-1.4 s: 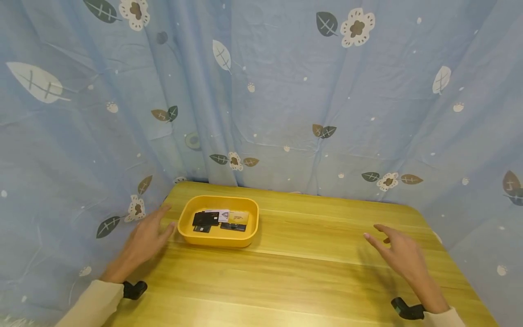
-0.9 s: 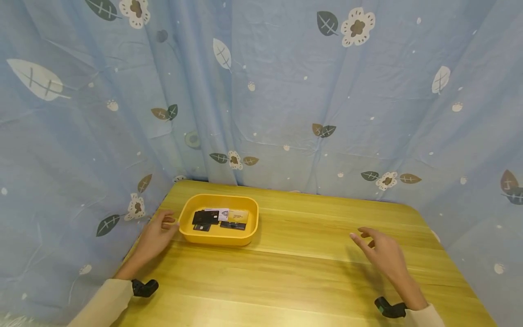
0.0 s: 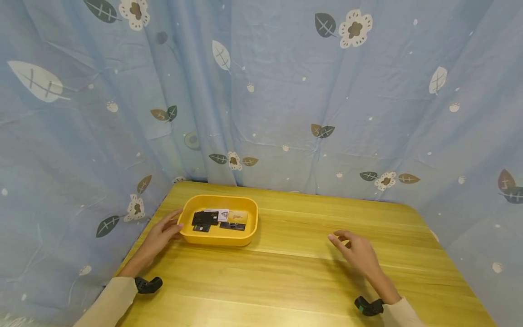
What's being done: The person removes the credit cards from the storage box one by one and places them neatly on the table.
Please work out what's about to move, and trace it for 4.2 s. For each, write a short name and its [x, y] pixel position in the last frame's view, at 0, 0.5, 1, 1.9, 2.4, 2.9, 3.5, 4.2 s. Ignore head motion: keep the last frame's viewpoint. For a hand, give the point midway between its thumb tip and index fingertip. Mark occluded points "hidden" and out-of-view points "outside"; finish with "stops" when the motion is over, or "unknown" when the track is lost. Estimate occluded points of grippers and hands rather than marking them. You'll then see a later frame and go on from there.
right hand: [330, 236] [317, 232] [302, 226] [275, 214] [259, 210] [246, 212] [230, 213] [218, 216]

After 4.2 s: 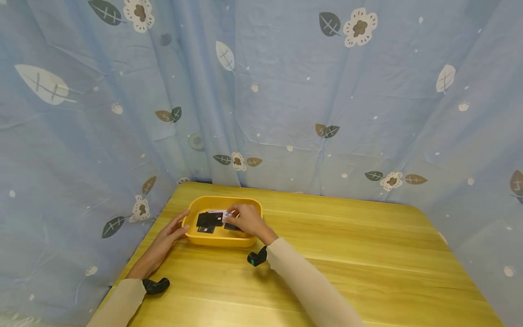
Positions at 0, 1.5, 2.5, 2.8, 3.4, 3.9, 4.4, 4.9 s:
black credit card: [211, 219] [211, 219] [211, 218] [211, 217] [217, 210] [226, 207] [240, 204] [251, 203]
right hand: [222, 216] [216, 218] [216, 213] [216, 211] [222, 205] [233, 201] [248, 199] [259, 198]

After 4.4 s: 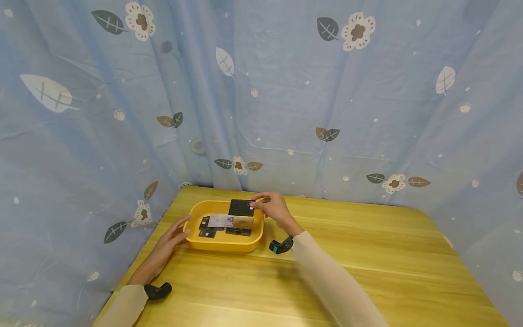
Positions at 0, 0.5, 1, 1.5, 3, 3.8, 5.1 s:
black credit card: [241, 208] [252, 207] [262, 206] [273, 205] [303, 210] [311, 215] [307, 213]
right hand: [248, 202] [259, 202] [270, 201] [281, 201] [311, 205] [318, 211] [313, 211]

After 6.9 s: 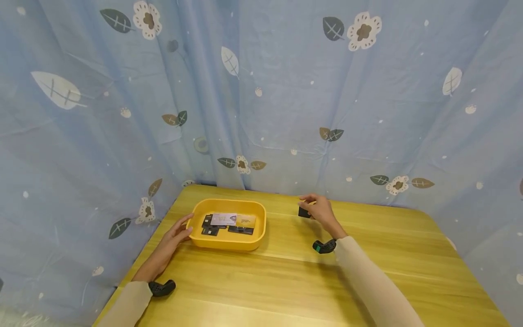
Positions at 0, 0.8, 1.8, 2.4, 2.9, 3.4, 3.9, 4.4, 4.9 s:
right hand: [297, 202] [278, 202] [252, 207] [238, 213] [231, 214] [229, 215] [229, 218] [229, 219] [226, 223]

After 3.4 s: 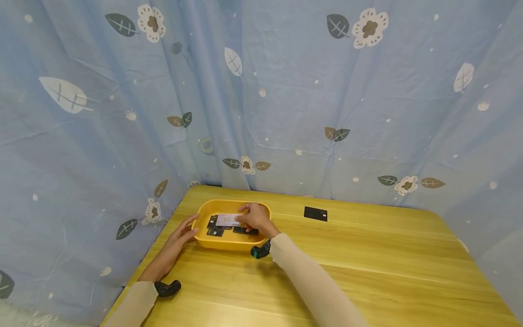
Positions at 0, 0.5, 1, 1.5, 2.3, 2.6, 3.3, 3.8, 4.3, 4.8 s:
pale lavender credit card: [229, 220] [229, 220] [228, 220] [228, 221] [227, 222] [227, 221] [231, 213] [237, 211] [245, 210] [256, 209]
right hand: [234, 215] [234, 219] [234, 220] [231, 224] [232, 221] [232, 218] [236, 209] [242, 206] [251, 204] [263, 203]

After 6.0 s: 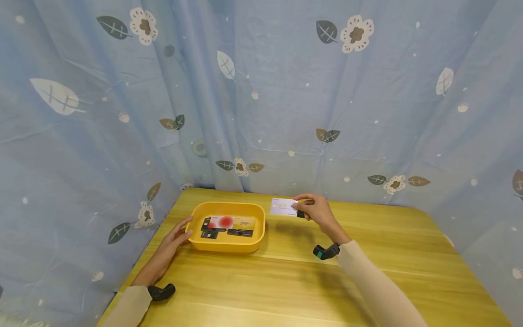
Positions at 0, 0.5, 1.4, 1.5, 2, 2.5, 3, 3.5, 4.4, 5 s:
pale lavender credit card: [284, 207] [300, 209] [324, 215] [326, 216] [337, 219] [340, 221] [338, 220] [335, 217] stops
right hand: [292, 203] [309, 204] [333, 212] [335, 213] [345, 216] [347, 217] [345, 217] [340, 214] [336, 215] [334, 208]

